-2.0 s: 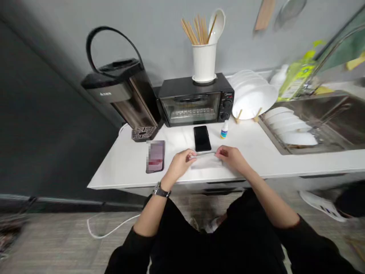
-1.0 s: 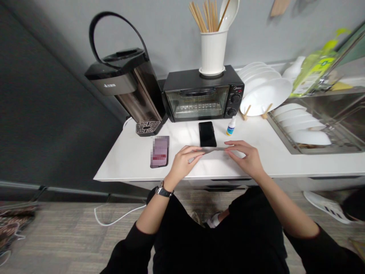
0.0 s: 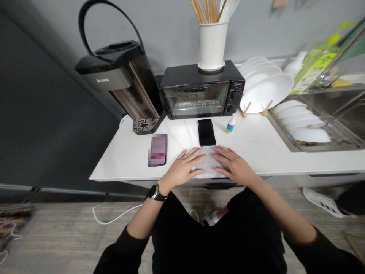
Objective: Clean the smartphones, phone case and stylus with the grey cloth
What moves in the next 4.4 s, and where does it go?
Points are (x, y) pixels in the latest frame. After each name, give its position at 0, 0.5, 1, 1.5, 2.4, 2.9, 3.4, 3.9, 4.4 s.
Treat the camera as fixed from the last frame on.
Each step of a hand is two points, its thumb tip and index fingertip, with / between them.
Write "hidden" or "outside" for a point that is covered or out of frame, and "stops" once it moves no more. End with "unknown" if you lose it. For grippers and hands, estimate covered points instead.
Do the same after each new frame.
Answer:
small white and blue spray bottle: (231, 124) (231, 124) (231, 124) (232, 122) (258, 175) (229, 150) (227, 147) hidden hidden
left hand: (203, 172)/(207, 156) (207, 163)/(208, 146) (203, 171)/(205, 150) (204, 159)/(205, 139) (192, 146)/(187, 160) (189, 145)/(189, 157) stops
right hand: (216, 170)/(209, 155) (212, 159)/(208, 145) (219, 167)/(214, 149) (225, 127)/(228, 117) (256, 165)/(247, 170) (224, 156)/(223, 144) (222, 150)/(215, 136) (220, 151)/(209, 146) (222, 150)/(211, 146)

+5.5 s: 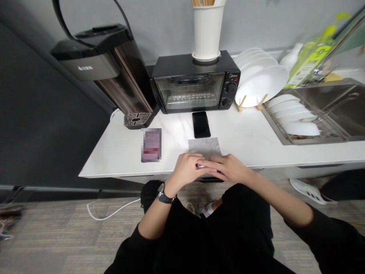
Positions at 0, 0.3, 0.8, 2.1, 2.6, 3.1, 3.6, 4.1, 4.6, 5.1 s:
small white and blue spray bottle: (201, 165) (215, 170) (237, 116) (237, 111) stops
black smartphone: (201, 124) (201, 124) (201, 124) (205, 121) (212, 123) (222, 119) (209, 114) (212, 115) (211, 115) (189, 101)
left hand: (215, 166)/(198, 172) (222, 169)/(204, 170) (202, 146)/(202, 146) (201, 133)/(204, 116) (211, 134)/(212, 115) (219, 132)/(218, 108) (210, 127)/(206, 104) (215, 127)/(207, 102) (213, 126)/(209, 104) (198, 111)/(185, 88)
right hand: (209, 173)/(197, 163) (211, 175)/(202, 166) (228, 122)/(239, 103) (214, 118)/(213, 115) (221, 110)/(217, 120) unknown

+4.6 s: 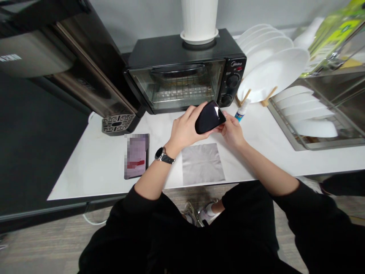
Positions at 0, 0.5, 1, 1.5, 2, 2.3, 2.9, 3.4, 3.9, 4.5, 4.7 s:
grey cleaning cloth: (202, 164) (202, 164) (202, 164) (202, 164) (202, 164) (202, 164) (202, 164) (251, 147) (214, 153) (200, 161) (219, 150)
black smartphone: (208, 118) (177, 104) (185, 110) (198, 127) (198, 131) stops
translucent black-rimmed phone case: hidden (201, 123) (212, 133) (212, 132) (208, 133) (204, 134) (179, 155) (202, 160) (201, 166) (213, 156) (204, 161)
left hand: (211, 131)/(206, 104) (190, 117)/(171, 84) (193, 112)/(187, 91) (201, 133)/(208, 121) (205, 136)/(212, 134) (195, 132)/(201, 117) (178, 169)/(166, 147) (199, 178)/(191, 151) (203, 180)/(195, 150) (198, 175)/(192, 148) (202, 177)/(194, 148)
right hand: (223, 112)/(215, 119) (221, 112)/(213, 116) (221, 113)/(222, 118) (222, 113)/(220, 116) (217, 115)/(216, 118) (216, 116)/(217, 121) (210, 148)/(208, 141) (255, 155)/(255, 152) (223, 166)/(217, 155) (193, 191)/(191, 170) (218, 173)/(218, 153)

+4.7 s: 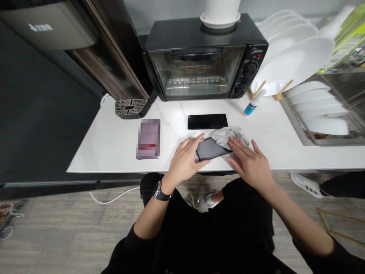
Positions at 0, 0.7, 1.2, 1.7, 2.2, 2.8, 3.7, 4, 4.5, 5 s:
grey cleaning cloth: (228, 139) (228, 141) (217, 149) (206, 147) (224, 139) (225, 135) (203, 145) (227, 138) (204, 146) (204, 144)
translucent black-rimmed phone case: (213, 148) (215, 149) (220, 146) (220, 145) (213, 150) (215, 146) (221, 141) (213, 146) (220, 139) (222, 140)
right hand: (225, 160)/(227, 141) (227, 157)/(229, 140) (217, 168)/(215, 153) (193, 176)/(196, 153) (212, 160)/(215, 141) (229, 154)/(223, 135) (198, 180)/(197, 152) (232, 158)/(227, 143) (207, 173)/(200, 154) (206, 174)/(199, 152)

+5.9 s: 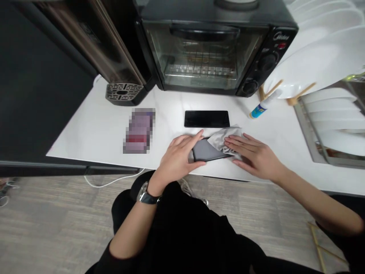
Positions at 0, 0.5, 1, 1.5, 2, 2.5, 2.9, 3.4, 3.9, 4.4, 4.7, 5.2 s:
grey cleaning cloth: (225, 141) (204, 142) (213, 139) (222, 143) (200, 145) (226, 137) (204, 147) (220, 143) (228, 146) (202, 153) (232, 146) (205, 156)
translucent black-rimmed phone case: (213, 149) (227, 136) (207, 149) (208, 146) (227, 140) (212, 146) (228, 140) (207, 149) (209, 147) (225, 145) (212, 149) (221, 145)
left hand: (204, 163)/(204, 129) (205, 161)/(203, 128) (202, 161)/(201, 128) (201, 162)/(199, 127) (201, 158)/(202, 127) (203, 160)/(205, 126) (201, 162)/(204, 127) (203, 161)/(205, 128) (203, 162)/(203, 127) (192, 160)/(202, 130) (202, 164)/(203, 129) (198, 164)/(203, 130)
right hand: (232, 160)/(224, 143) (212, 177)/(198, 151) (223, 172)/(211, 144) (237, 164)/(225, 149) (206, 185)/(195, 151) (232, 166)/(227, 141) (217, 181)/(205, 156) (221, 169)/(217, 143) (235, 168)/(227, 150) (201, 186)/(195, 157) (236, 168)/(231, 149) (207, 180)/(203, 159)

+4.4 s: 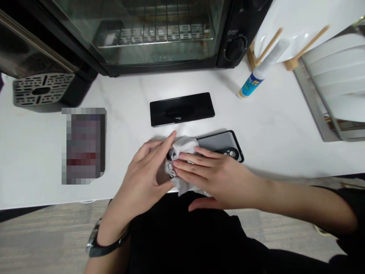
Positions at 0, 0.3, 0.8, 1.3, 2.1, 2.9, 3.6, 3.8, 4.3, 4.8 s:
grey cleaning cloth: (184, 162) (223, 144) (189, 165) (182, 162) (218, 142) (223, 149) (198, 150) (217, 148) (199, 147) (175, 152)
translucent black-rimmed phone case: (213, 145) (196, 155) (208, 147) (212, 148) (193, 157) (194, 158) (178, 159) (190, 157) (180, 159) (207, 146)
left hand: (174, 172)/(177, 131) (187, 176)/(178, 130) (182, 175)/(178, 131) (179, 173)/(178, 134) (188, 175)/(179, 132) stops
right hand: (188, 211)/(175, 170) (233, 173)/(222, 149) (195, 199)/(186, 170) (170, 209)/(173, 162) (222, 167)/(218, 144) (236, 183)/(220, 152) (206, 181)/(192, 150) (225, 179)/(211, 154) (206, 175)/(193, 150) (177, 201)/(167, 166)

